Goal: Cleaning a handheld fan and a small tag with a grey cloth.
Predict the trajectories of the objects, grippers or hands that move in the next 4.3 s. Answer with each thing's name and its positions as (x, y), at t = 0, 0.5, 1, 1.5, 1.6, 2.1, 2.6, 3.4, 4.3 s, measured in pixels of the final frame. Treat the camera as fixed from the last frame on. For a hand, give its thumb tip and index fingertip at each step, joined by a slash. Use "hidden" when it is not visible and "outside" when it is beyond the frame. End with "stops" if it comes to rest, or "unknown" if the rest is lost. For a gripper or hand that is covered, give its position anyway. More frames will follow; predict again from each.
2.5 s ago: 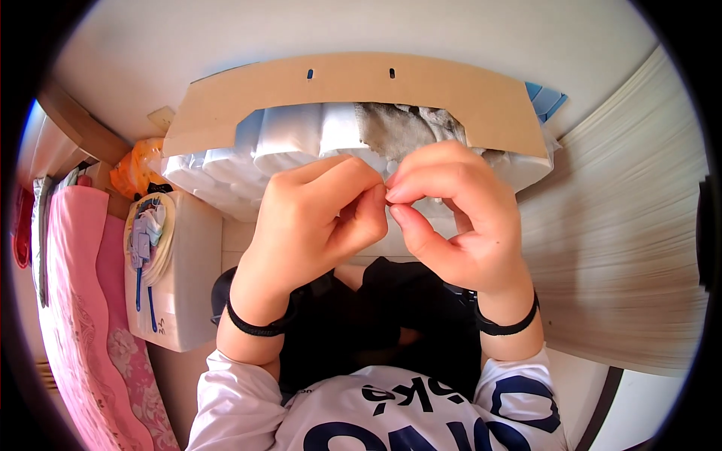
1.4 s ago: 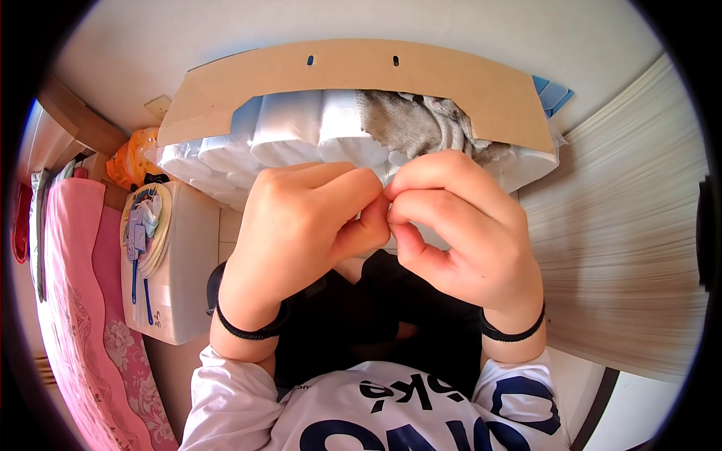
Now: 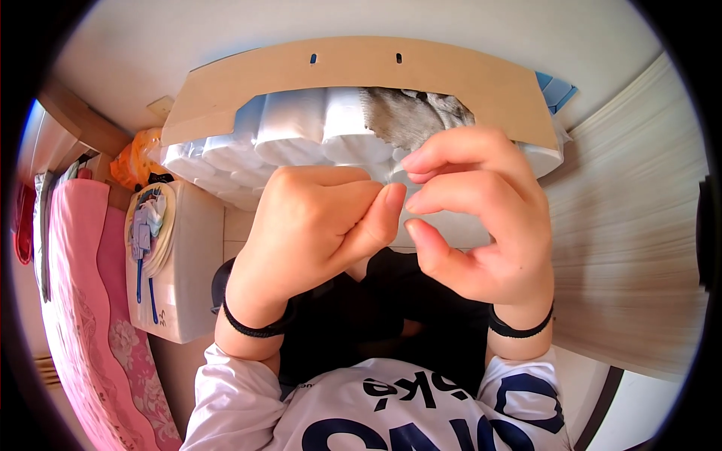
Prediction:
left hand: (400, 192)/(361, 227) (403, 186)/(377, 214) (392, 186)/(351, 220) (389, 182)/(346, 221) (386, 184)/(343, 222) (395, 194)/(347, 224) (386, 196)/(339, 227) (400, 187)/(360, 224) (411, 222)/(375, 266)
right hand: (419, 213)/(425, 199) (410, 224)/(410, 213) (418, 209)/(417, 199) (411, 207)/(422, 202) (411, 212)/(422, 205) (416, 207)/(434, 215) (423, 215)/(430, 214) (420, 202)/(423, 189) (420, 236)/(396, 215)

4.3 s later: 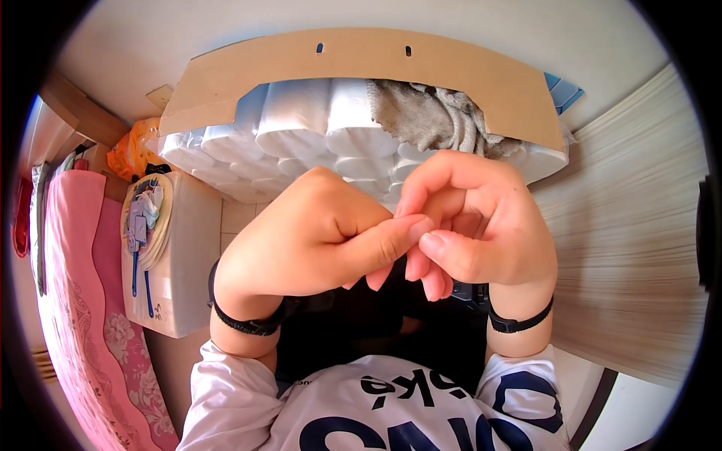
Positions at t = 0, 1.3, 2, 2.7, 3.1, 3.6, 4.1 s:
left hand: (420, 220)/(380, 265) (412, 247)/(373, 286) (409, 251)/(373, 281) (411, 240)/(380, 280) (420, 236)/(377, 280) (376, 144)/(321, 102) (270, 133)/(218, 140)
right hand: (430, 234)/(404, 212) (433, 251)/(423, 241) (428, 248)/(420, 239) (429, 241)/(413, 231) (420, 238)/(413, 224) (446, 171)/(506, 124) (507, 182)/(549, 162)

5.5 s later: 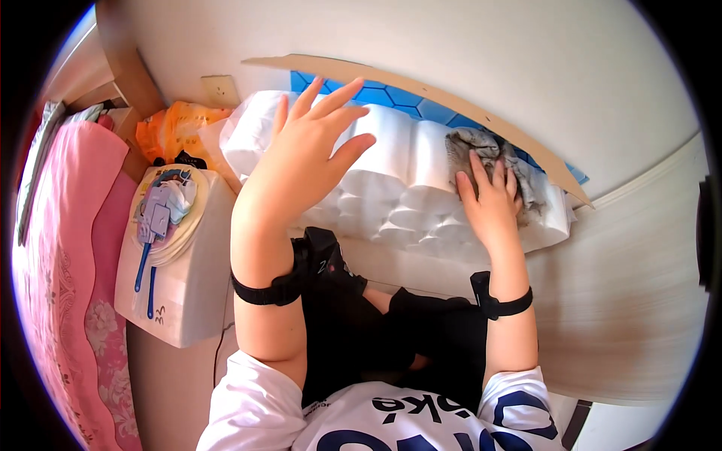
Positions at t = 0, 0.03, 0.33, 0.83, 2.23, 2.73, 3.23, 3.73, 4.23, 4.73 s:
grey cloth: (492, 158) (485, 152) (392, 111) (392, 106) (347, 167) (283, 127) (266, 144) (259, 145) (257, 145) (282, 145)
left hand: (365, 140)/(356, 112) (361, 133)/(353, 104) (331, 98)/(335, 82) (329, 116)/(334, 97) (285, 183)/(301, 158) (242, 113)/(247, 99) (220, 157)/(222, 134) (207, 137)/(227, 124) (206, 136)/(216, 132) (252, 161)/(262, 130)
right hand: (460, 176)/(476, 151) (456, 173)/(471, 148) (352, 156)/(370, 122) (375, 140)/(367, 116) (464, 189)/(473, 162) (473, 184)/(494, 145) (464, 185)/(489, 147) stops

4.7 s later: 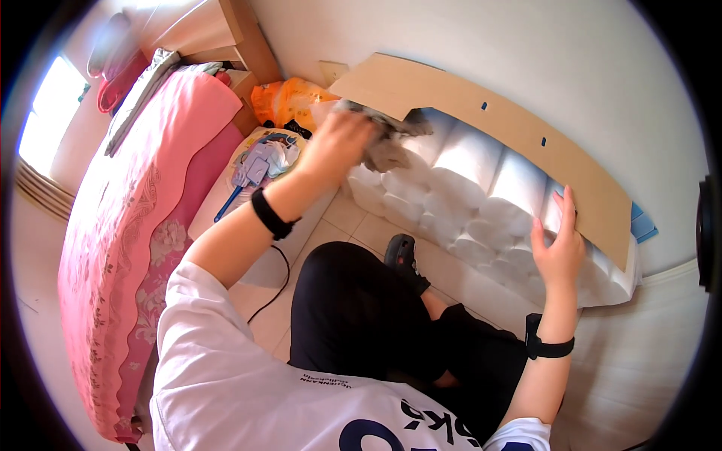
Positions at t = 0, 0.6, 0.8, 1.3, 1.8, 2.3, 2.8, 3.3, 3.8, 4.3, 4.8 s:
grey cloth: (386, 138) (424, 125) (447, 122) (551, 209) (592, 225) (618, 230) (577, 290) (580, 292) (591, 291) (601, 290) (566, 285)
left hand: (355, 143)/(369, 118) (431, 162)/(433, 136) (445, 141)/(452, 125) (550, 217)/(570, 188) (484, 192)/(503, 153) (498, 201)/(516, 155) (502, 185)/(520, 142) (497, 187)/(511, 138) (497, 189)/(505, 136) (500, 192)/(513, 143) (501, 189)/(518, 146)
right hand: (540, 217)/(569, 183) (573, 214)/(607, 188) (594, 219)/(621, 196) (553, 203)/(574, 174) (606, 230)/(605, 224) (610, 252)/(620, 233) (565, 307)/(576, 300) (569, 292)/(586, 296) (583, 292)/(599, 289) (626, 260)/(628, 244) (558, 287)/(557, 283)

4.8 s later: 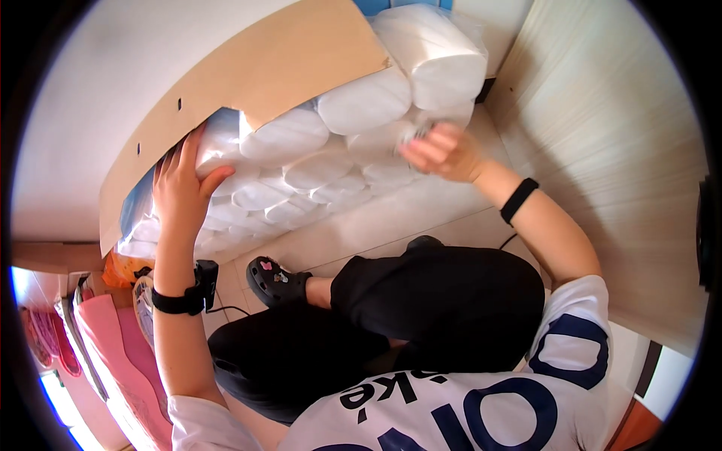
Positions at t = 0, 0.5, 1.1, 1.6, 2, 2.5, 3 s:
grey cloth: (420, 135) (383, 173) (342, 192) (299, 201) (265, 219) (226, 241) (264, 225)
left hand: (231, 163)/(200, 120) (234, 158)/(202, 115) (244, 150)/(214, 108) (220, 172)/(212, 112) (234, 155)/(224, 115) (180, 354)/(163, 339) (174, 369)/(160, 363)
right hand: (417, 145)/(402, 148) (391, 177)/(373, 178) (354, 201)/(334, 205) (306, 218)/(286, 220) (221, 214)/(202, 208) (221, 231)/(200, 232) (283, 231)/(278, 230)

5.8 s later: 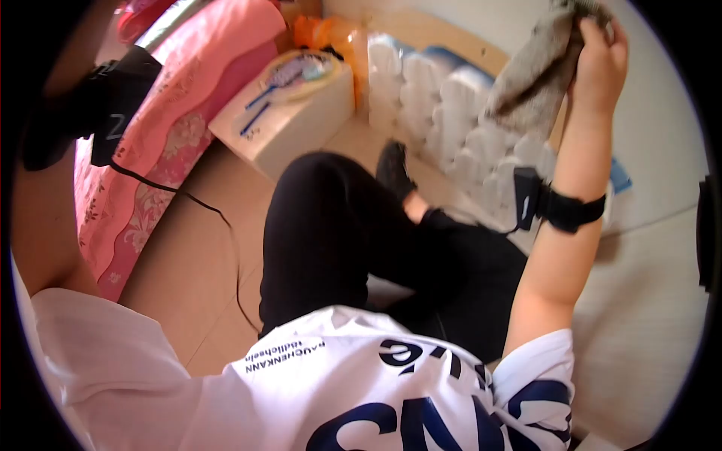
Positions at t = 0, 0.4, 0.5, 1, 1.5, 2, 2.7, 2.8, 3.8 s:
grey cloth: (541, 70) (570, 121) (551, 106) (447, 99) (417, 115) (399, 123) (422, 120) (422, 120) (447, 124)
small blue-edged tag: hidden hidden (452, 37) (416, 97) (414, 90) (407, 98) (420, 99) (420, 98) (416, 110)
right hand: (590, 21)/outside (623, 59)/(609, 38) (587, 73)/(577, 52) (441, 108)/(462, 73) (409, 123)/(422, 85) (391, 141)/(400, 97) (415, 124)/(420, 95) (416, 124)/(421, 96) (445, 113)/(453, 98)

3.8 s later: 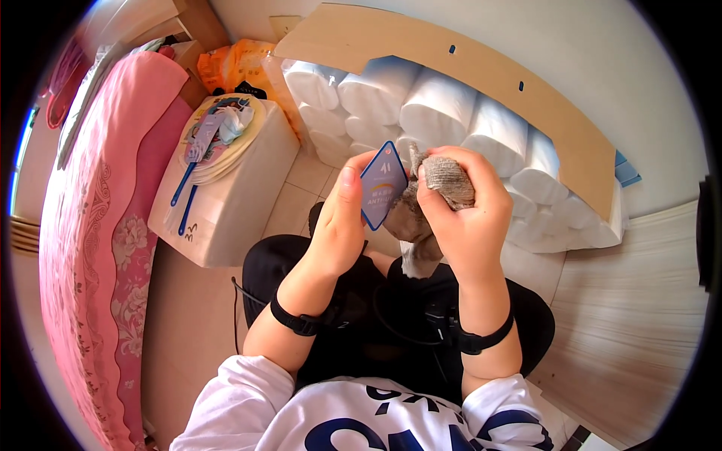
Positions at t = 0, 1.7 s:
grey cloth: (431, 203) (410, 183)
left hand: (345, 163)/(390, 148) (344, 159)/(404, 156)
right hand: (425, 181)/(435, 159) (397, 186)/(403, 163)

